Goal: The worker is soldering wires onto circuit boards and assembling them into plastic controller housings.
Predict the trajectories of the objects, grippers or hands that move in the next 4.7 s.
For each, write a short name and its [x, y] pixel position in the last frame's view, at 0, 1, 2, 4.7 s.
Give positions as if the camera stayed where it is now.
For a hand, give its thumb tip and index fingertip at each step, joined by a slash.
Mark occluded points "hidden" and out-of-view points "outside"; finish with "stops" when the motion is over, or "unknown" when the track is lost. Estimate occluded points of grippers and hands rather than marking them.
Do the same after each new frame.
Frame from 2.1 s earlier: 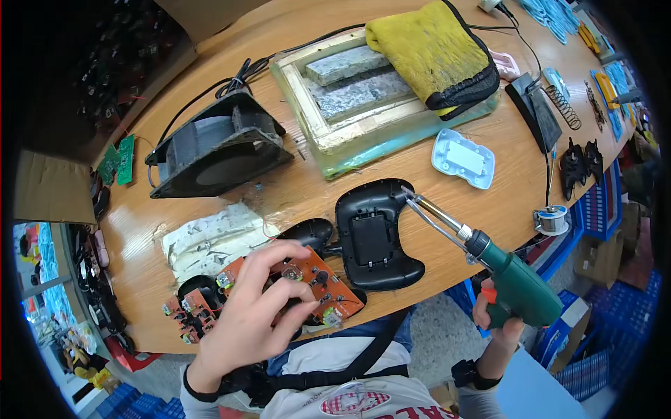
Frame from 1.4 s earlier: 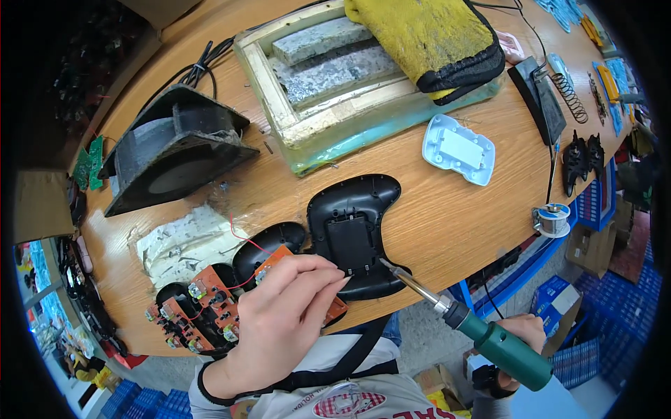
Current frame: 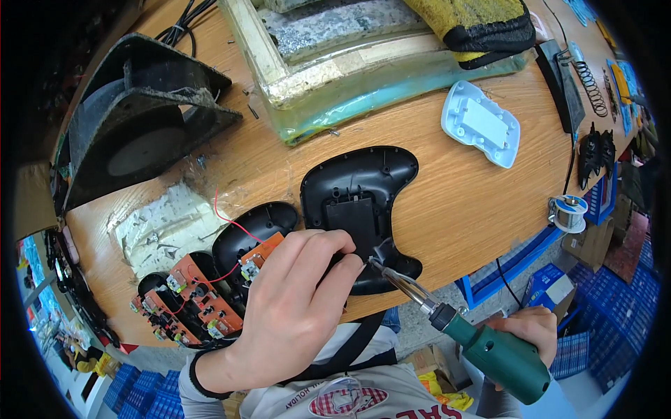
green soldering gun: [484, 348] [492, 351] [498, 336] [507, 325]
left hand: [344, 277]/[352, 263] [345, 276]/[350, 263] [218, 235]/[188, 213] [303, 227]/[301, 211]
right hand: [489, 358]/[488, 326] [494, 350]/[493, 327] [492, 345]/[496, 319] [488, 349]/[502, 300]

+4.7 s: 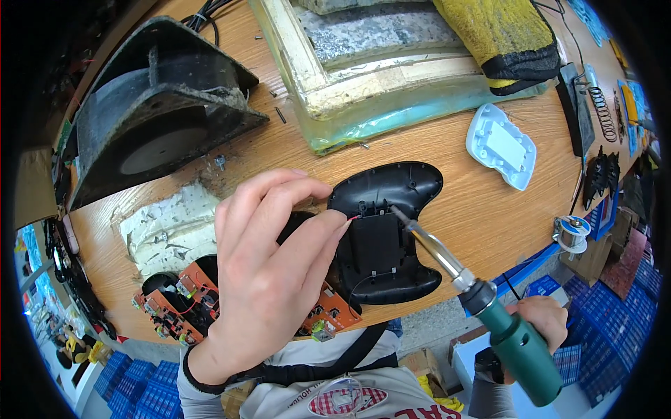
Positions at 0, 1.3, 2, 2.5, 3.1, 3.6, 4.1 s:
green soldering gun: [511, 337] [515, 257] [311, 279] [306, 317] [522, 266] [566, 279] [520, 224]
black controller housing: [382, 233] [382, 233] [265, 266] hidden hidden hidden hidden
black controller housing: [297, 226] [297, 226] [216, 303] hidden hidden hidden hidden
black controller housing: [168, 290] [168, 290] [208, 366] hidden hidden hidden hidden
orange circuit board: [328, 309] [328, 309] [238, 314] hidden hidden hidden hidden
orange circuit board: [201, 290] [201, 290] [194, 356] hidden hidden hidden hidden
orange circuit board: [166, 315] [166, 315] [150, 370] hidden hidden hidden hidden
left hand: [325, 237]/[327, 221] [336, 252]/[325, 207] [205, 331]/[178, 315] [175, 370]/[168, 365] [167, 326]/[150, 312] unknown
right hand: [492, 359]/[507, 314] [489, 311]/[470, 258] [314, 333]/[285, 271] [320, 363]/[277, 299] [519, 301]/[482, 264] [549, 313]/[539, 281] [543, 260]/[528, 214]

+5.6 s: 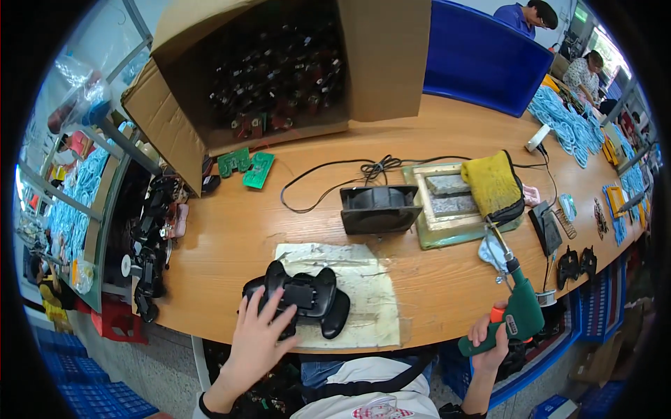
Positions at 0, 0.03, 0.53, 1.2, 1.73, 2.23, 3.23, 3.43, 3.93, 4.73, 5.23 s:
green soldering gun: [521, 304] [521, 307] [512, 314] [495, 311] [459, 317] [462, 320] [486, 312] [482, 308] [473, 270] [506, 303] [488, 324]
black controller housing: [302, 293] [302, 294] [368, 321] [400, 305] stops
black controller housing: [327, 311] [327, 312] [297, 295] [328, 297] [351, 323] stops
black controller housing: [262, 299] [260, 306] [260, 306] [260, 306] [260, 306] [290, 312] [309, 318] stops
orange circuit board: hidden hidden hidden hidden hidden hidden hidden hidden hidden [246, 208] [237, 253]
left hand: [290, 330]/[286, 298] [294, 328]/[282, 291] [356, 343]/[376, 304] [328, 301]/[317, 276] [335, 312]/[339, 293] [296, 329]/[285, 300] [270, 169]/[253, 132] [250, 136]/[245, 105] [268, 129]/[259, 107] [244, 239]/[228, 209] [217, 235]/[223, 230]
right hand: [505, 325]/[495, 303] [505, 326]/[496, 305] [493, 331]/[484, 309] [475, 326]/[471, 304] [446, 339]/[437, 313] [444, 346]/[439, 314] [475, 330]/[463, 309] [461, 317]/[453, 283] [403, 263]/[387, 239] [495, 321]/[484, 303] [476, 352]/[460, 328]

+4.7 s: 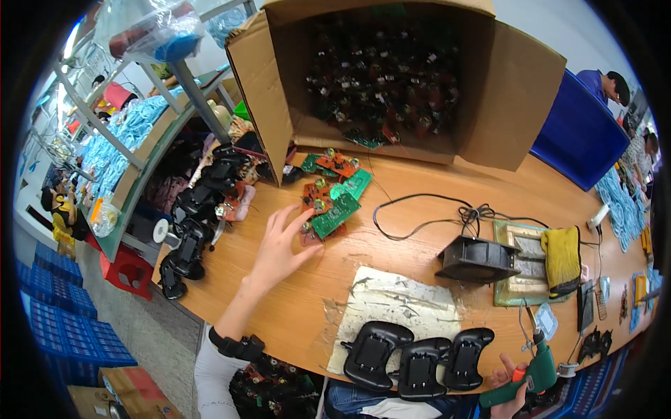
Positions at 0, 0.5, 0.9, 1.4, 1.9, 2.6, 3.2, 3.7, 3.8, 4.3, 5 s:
green soldering gun: [541, 367] [533, 385] [513, 383] [484, 394] [464, 413] outside outside outside outside outside outside
orange circuit board: [333, 215] [314, 264] [309, 299] [310, 299] [319, 323] stops
left hand: [317, 247]/[308, 209] [292, 237]/[299, 232] [283, 283]/[282, 277] [314, 303]/[310, 298] [343, 370]/[344, 362] [351, 380]/[356, 374] stops
right hand: [528, 381]/[521, 362] [517, 408]/[506, 384] [495, 410]/[486, 381] outside/[457, 397] outside/[459, 411] outside outside outside outside outside outside/[452, 418]

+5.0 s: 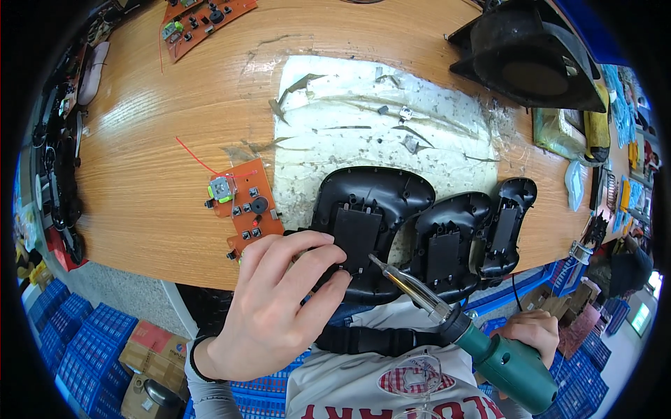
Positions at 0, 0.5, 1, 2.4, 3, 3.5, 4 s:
green soldering gun: [501, 359] [499, 355] [510, 347] [486, 331] [487, 338] [516, 347] [525, 341]
left hand: [329, 289]/[339, 281] [329, 290]/[339, 283] [201, 164]/[201, 141] [315, 226]/[320, 214] stops
right hand: [481, 405]/[496, 337] [478, 402]/[495, 332] [485, 395]/[502, 323] [481, 333]/[484, 299] [491, 338]/[500, 308] [493, 383]/[520, 319] [502, 401]/[524, 319]

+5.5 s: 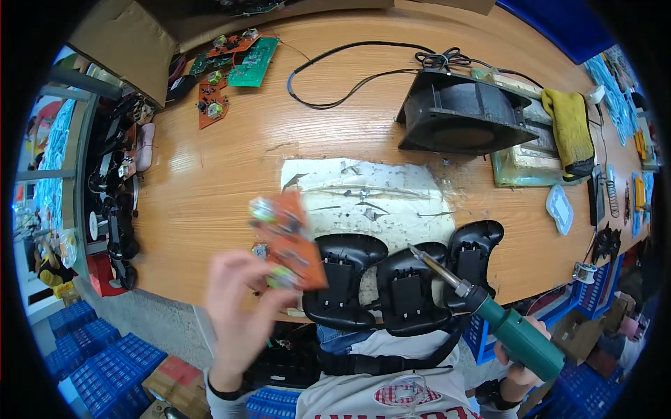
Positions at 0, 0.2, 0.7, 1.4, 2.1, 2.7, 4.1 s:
green soldering gun: [514, 331] [510, 327] [511, 328] [512, 358] [489, 379] [488, 379] [494, 384]
orange circuit board: [287, 241] [332, 274] [333, 272] [327, 268] stops
left hand: [282, 282]/[268, 265] [338, 323]/[322, 302] [295, 293]/[310, 279] [387, 321]/[389, 311] [394, 322]/[402, 314] [392, 324]/[407, 315] [392, 331]/[402, 315]
right hand: [504, 376]/[502, 321] [505, 369]/[502, 321] [496, 372]/[494, 325] [507, 388]/[506, 355] [485, 400]/[494, 369] [489, 385]/[491, 364] [493, 396]/[500, 369]

